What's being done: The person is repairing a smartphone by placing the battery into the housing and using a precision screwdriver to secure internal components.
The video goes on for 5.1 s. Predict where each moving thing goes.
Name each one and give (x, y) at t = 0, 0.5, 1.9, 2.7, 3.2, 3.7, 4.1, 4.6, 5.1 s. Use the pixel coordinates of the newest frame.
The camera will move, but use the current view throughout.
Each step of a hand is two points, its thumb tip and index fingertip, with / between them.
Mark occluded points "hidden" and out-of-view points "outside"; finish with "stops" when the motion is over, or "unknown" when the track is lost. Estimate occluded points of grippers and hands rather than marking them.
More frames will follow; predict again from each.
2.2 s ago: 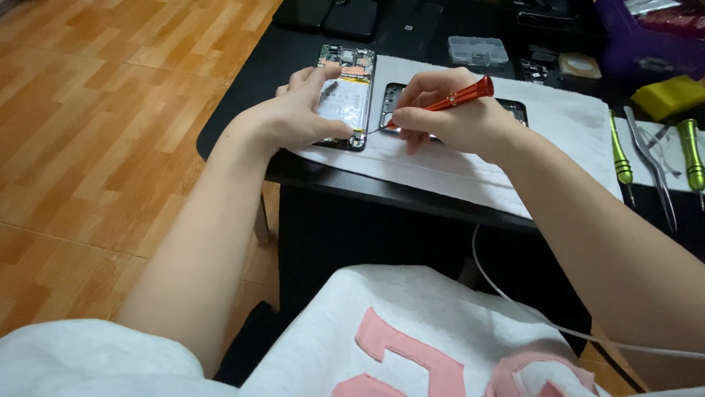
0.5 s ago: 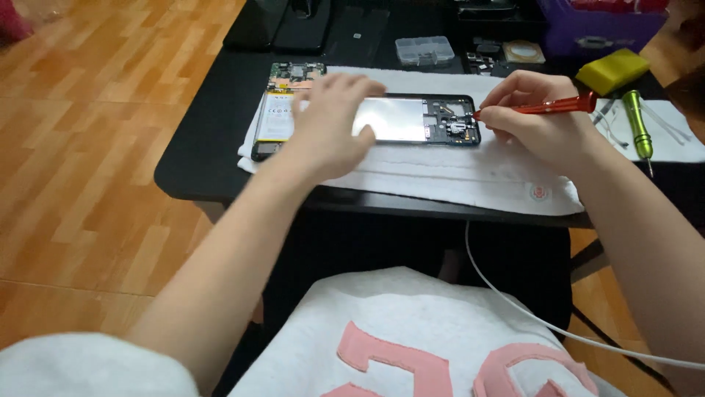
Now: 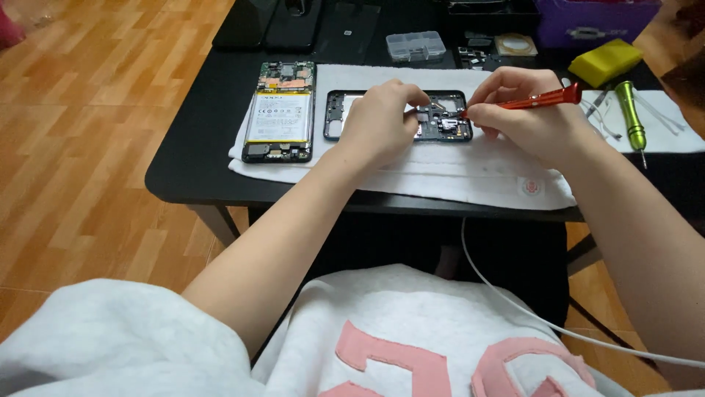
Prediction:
red precision screwdriver: (521, 104) (521, 103) (522, 101) (527, 99) (521, 66) (514, 66) (511, 65) (495, 48) (480, 52)
left hand: (409, 113)/(427, 104) (413, 115)/(442, 114) (425, 115)/(436, 114) (448, 115)/(444, 123) (441, 120)/(441, 122) (443, 119)/(441, 123) (444, 119)/(441, 123) (425, 111)/(446, 119) (420, 115)/(446, 121)
right hand: (466, 112)/(469, 114) (467, 110)/(470, 113) (469, 107)/(472, 111) (473, 97)/(479, 104) (471, 82)/(472, 90) (474, 69)/(468, 88) (469, 73)/(464, 88) (461, 70)/(458, 84) (448, 78)/(450, 88)

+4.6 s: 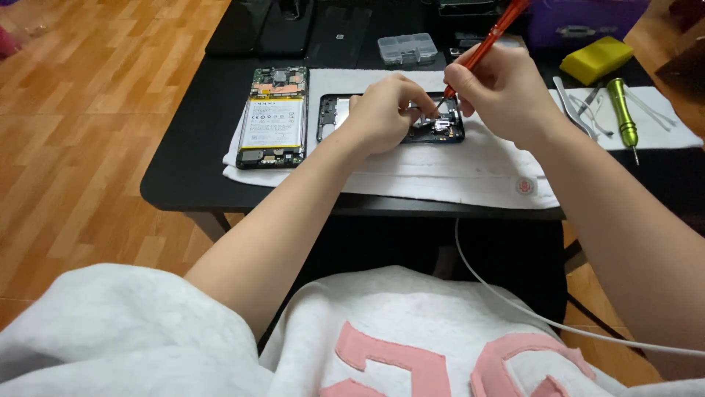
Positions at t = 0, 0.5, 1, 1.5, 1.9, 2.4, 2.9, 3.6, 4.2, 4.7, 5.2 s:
red precision screwdriver: (483, 49) (469, 53) (464, 54) (459, 51) (441, 55) (439, 59) (445, 55) (442, 59) (444, 59) (449, 59) (448, 63)
left hand: (417, 112)/(438, 119) (412, 116)/(438, 121) (429, 123)/(438, 119) (441, 116)/(441, 122) stops
right hand: (450, 70)/(448, 85) (438, 79)/(440, 89) (434, 86)/(442, 90) (435, 75)/outside (441, 87)/outside (440, 89)/outside (443, 85)/outside (429, 88)/outside (425, 89)/outside (438, 86)/outside (434, 90)/outside

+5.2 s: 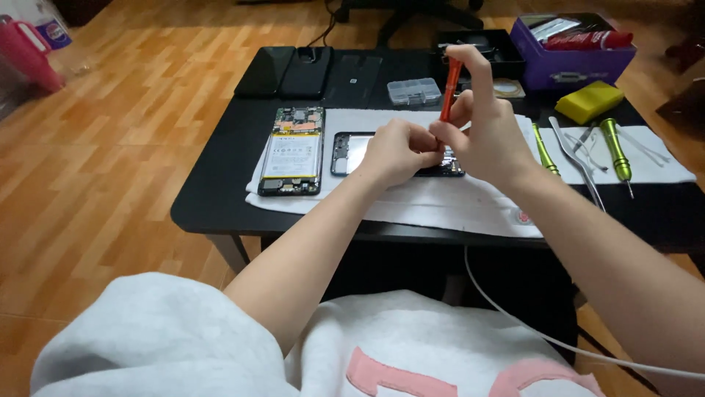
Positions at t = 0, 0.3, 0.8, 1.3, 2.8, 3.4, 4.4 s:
red precision screwdriver: (446, 106) (444, 102) (448, 104) (447, 105) (515, 114) (508, 114) (505, 115)
left hand: (442, 155)/(442, 160) (443, 156)/(443, 156) (443, 156)/(443, 154) (442, 158)/(443, 157) (401, 111)/(401, 89) (392, 91)/(401, 94) (388, 92)/(407, 99)
right hand: (435, 128)/(449, 53) (446, 125)/(445, 50) (429, 124)/(455, 50) (439, 123)/(453, 51) (495, 112)/(552, 81) (486, 112)/(539, 77) (485, 116)/(536, 78)

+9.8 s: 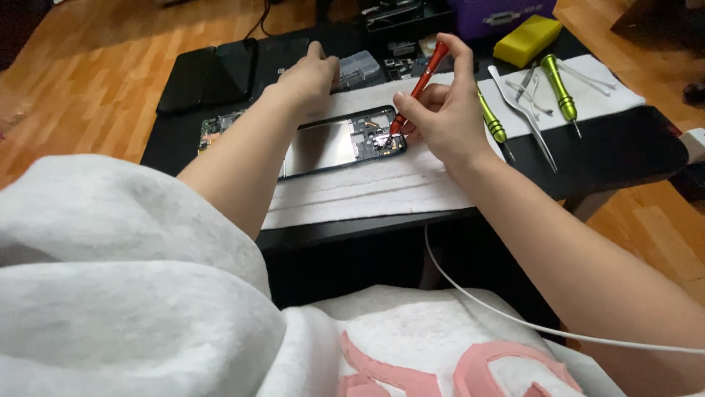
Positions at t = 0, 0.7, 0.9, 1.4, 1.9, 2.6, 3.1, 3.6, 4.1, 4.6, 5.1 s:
red precision screwdriver: (418, 90) (417, 91) (418, 90) (418, 90) (417, 92) (416, 92) (415, 91) (416, 91) (414, 92) (414, 94) (377, 64)
left hand: (319, 92)/(332, 85) (320, 98)/(329, 89) (321, 95)/(330, 89) (317, 99)/(334, 87) (323, 96)/(337, 87) (320, 99)/(331, 86) (322, 95)/(334, 88) (314, 62)/(318, 57) (302, 88)/(328, 73) (341, 78)/(341, 72) (272, 111)/(276, 108)
right hand: (395, 96)/(437, 38) (395, 99)/(435, 38) (396, 98)/(435, 39) (395, 97)/(435, 39) (394, 98)/(436, 40) (394, 97)/(434, 39) (394, 98)/(434, 40) (395, 97)/(435, 39) (394, 98)/(433, 41) (394, 98)/(432, 44) (359, 63)/(361, 75)

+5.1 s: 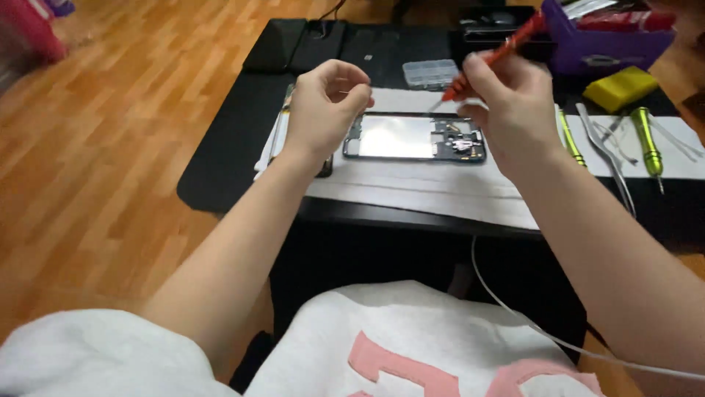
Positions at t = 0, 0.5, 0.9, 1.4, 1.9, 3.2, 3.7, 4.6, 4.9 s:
red precision screwdriver: (487, 62) (404, 45) (404, 39) (408, 42) (368, 48) (328, 92) (324, 92) (315, 96) (312, 98)
left hand: (367, 86)/(370, 84) (359, 108)/(345, 84) (357, 109)/(345, 84) (355, 111)/(352, 89) (334, 123)/(328, 93) (315, 157)/(310, 132) (315, 158)/(310, 124) (314, 156)/(306, 113) (316, 156)/(314, 119)
right hand: (470, 57)/(466, 69) (388, 32)/(396, 45) (382, 35)/(388, 51) (384, 40)/(388, 54) (347, 61)/(350, 66) (310, 111)/(317, 114) (307, 97)/(318, 99) (301, 110)/(308, 112) (295, 117)/(302, 113)

